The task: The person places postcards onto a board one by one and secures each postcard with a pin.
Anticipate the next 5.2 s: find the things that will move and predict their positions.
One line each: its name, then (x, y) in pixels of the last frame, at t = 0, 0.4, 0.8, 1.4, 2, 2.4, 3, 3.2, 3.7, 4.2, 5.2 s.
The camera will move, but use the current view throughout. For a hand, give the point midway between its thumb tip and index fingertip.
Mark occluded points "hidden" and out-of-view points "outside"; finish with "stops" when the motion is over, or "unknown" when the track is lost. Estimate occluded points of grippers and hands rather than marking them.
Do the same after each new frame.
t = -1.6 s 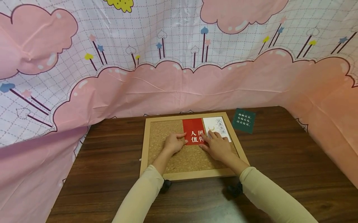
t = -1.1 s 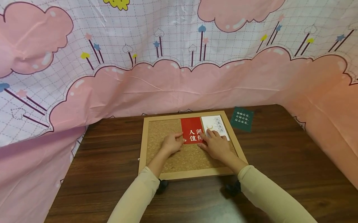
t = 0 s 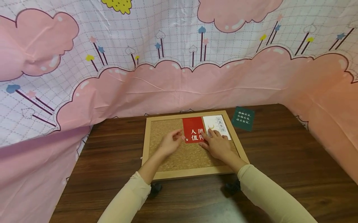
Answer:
left hand: (186, 132) (186, 132) (180, 137) (170, 148) (155, 158) (154, 160) unknown

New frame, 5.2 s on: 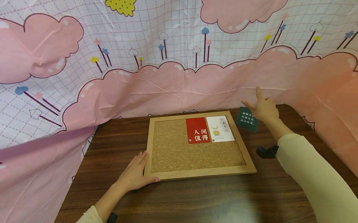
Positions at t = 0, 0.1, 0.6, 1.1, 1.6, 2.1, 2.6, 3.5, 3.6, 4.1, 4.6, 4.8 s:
right hand: (251, 93) (254, 94) (253, 111) (249, 117) (249, 119) stops

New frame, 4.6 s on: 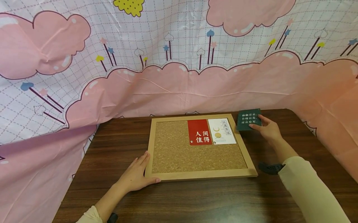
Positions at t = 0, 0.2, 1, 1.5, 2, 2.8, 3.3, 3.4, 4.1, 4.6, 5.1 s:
dark green postcard with white text: (249, 120) (245, 117) (227, 113) (201, 120) (185, 129) (177, 132) stops
right hand: (255, 119) (251, 117) (233, 113) (207, 120) (192, 128) (183, 132) (183, 134) stops

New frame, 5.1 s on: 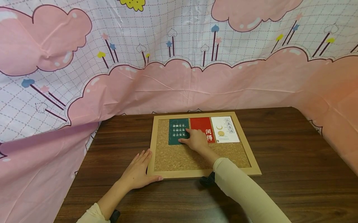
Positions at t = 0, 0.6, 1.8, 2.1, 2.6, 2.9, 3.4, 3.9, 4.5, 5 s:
right hand: (185, 134) (183, 132) (186, 144) stops

